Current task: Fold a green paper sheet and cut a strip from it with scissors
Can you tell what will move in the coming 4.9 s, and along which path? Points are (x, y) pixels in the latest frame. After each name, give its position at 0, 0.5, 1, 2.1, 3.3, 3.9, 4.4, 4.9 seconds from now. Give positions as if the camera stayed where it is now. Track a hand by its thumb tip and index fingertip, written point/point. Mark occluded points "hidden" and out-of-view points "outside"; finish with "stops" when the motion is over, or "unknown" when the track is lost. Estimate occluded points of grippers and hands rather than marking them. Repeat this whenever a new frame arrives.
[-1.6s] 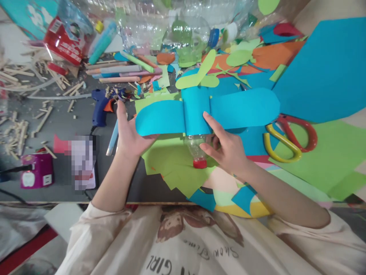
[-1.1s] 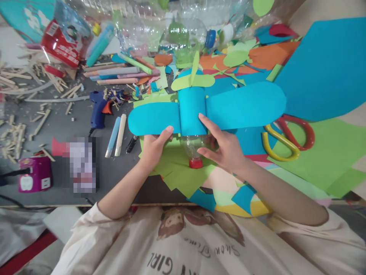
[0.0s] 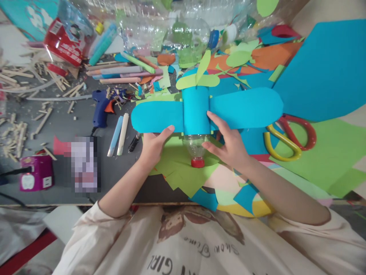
plastic bottle airplane with blue paper wings: (196, 112) (196, 112) (196, 112) (196, 112) (208, 96) (205, 80) stops
light green paper sheet: (178, 161) (178, 161) (178, 161) (178, 161) (178, 161) (178, 161) (183, 161) (193, 143)
left hand: (176, 126)/(167, 118) (177, 127)/(169, 119) (179, 126)/(169, 115) (180, 126)/(169, 111) (144, 116)/(154, 115) (172, 130)/(176, 131) (169, 126)/(174, 124) (169, 124)/(161, 131)
right hand: (201, 145)/(201, 113) (201, 144)/(200, 114) (201, 145)/(201, 113) (199, 146)/(200, 114) (213, 81)/(203, 75) (209, 130)/(211, 135) (211, 158)/(212, 160) (222, 130)/(226, 124)

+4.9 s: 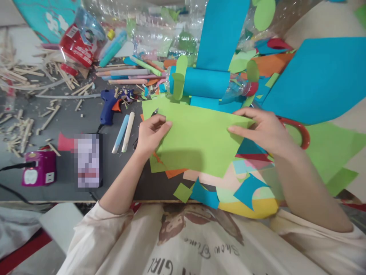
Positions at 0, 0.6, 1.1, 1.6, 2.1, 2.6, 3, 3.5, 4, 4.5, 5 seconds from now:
light green paper sheet: (197, 140) (202, 158) (212, 147) (204, 160) (203, 162) (203, 166) stops
left hand: (174, 122)/(166, 129) (188, 137)/(182, 142) (180, 130)/(174, 135) (182, 134)/(183, 136) (173, 135)/(183, 126) (194, 168)/(192, 142) (195, 168)/(195, 145) (195, 167)/(194, 147) (195, 167)/(193, 147) (196, 166)/(192, 145) (194, 160)/(191, 142)
right hand: (224, 129)/(227, 123) (214, 128)/(208, 120) (240, 121)/(245, 120) (200, 145)/(194, 126) (201, 146)/(197, 140) (199, 150)/(195, 146) (200, 155)/(194, 145) (201, 157)/(194, 150) (201, 159)/(195, 154) (202, 158)/(194, 153) (197, 150)/(191, 140)

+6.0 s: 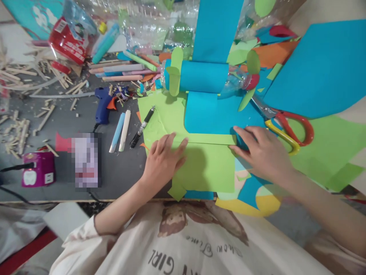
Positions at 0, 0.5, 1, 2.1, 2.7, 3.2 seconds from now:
light green paper sheet: (203, 162) (215, 141) (193, 88) (171, 75) (166, 80) (167, 73)
left hand: (182, 154)/(186, 140) (179, 131)/(182, 132) (166, 121)/(166, 117) (174, 125)/(167, 120) (181, 125)/(170, 121) (185, 128)/(173, 125)
right hand: (232, 143)/(233, 131) (256, 126)/(259, 107) (273, 136)/(279, 111) unknown

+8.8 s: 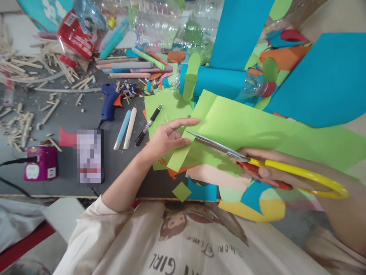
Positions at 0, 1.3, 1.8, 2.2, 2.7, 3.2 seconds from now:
plastic bottle airplane with blue paper wings: (221, 83) (221, 83) (221, 83) (221, 83) (221, 83) (220, 73)
light green paper sheet: (237, 136) (226, 137) (232, 156) (253, 144) stops
scissors with red and yellow handles: hidden (251, 160) (265, 148) (275, 140) (288, 130) (281, 127)
narrow green paper strip: (180, 153) (180, 154) (188, 155) (178, 130) (178, 120) (195, 124)
left hand: (192, 143)/(200, 124) (195, 143)/(202, 125) (197, 146)/(213, 132) (184, 124)/(179, 110) (181, 118)/(167, 119) (183, 126)/(178, 127)

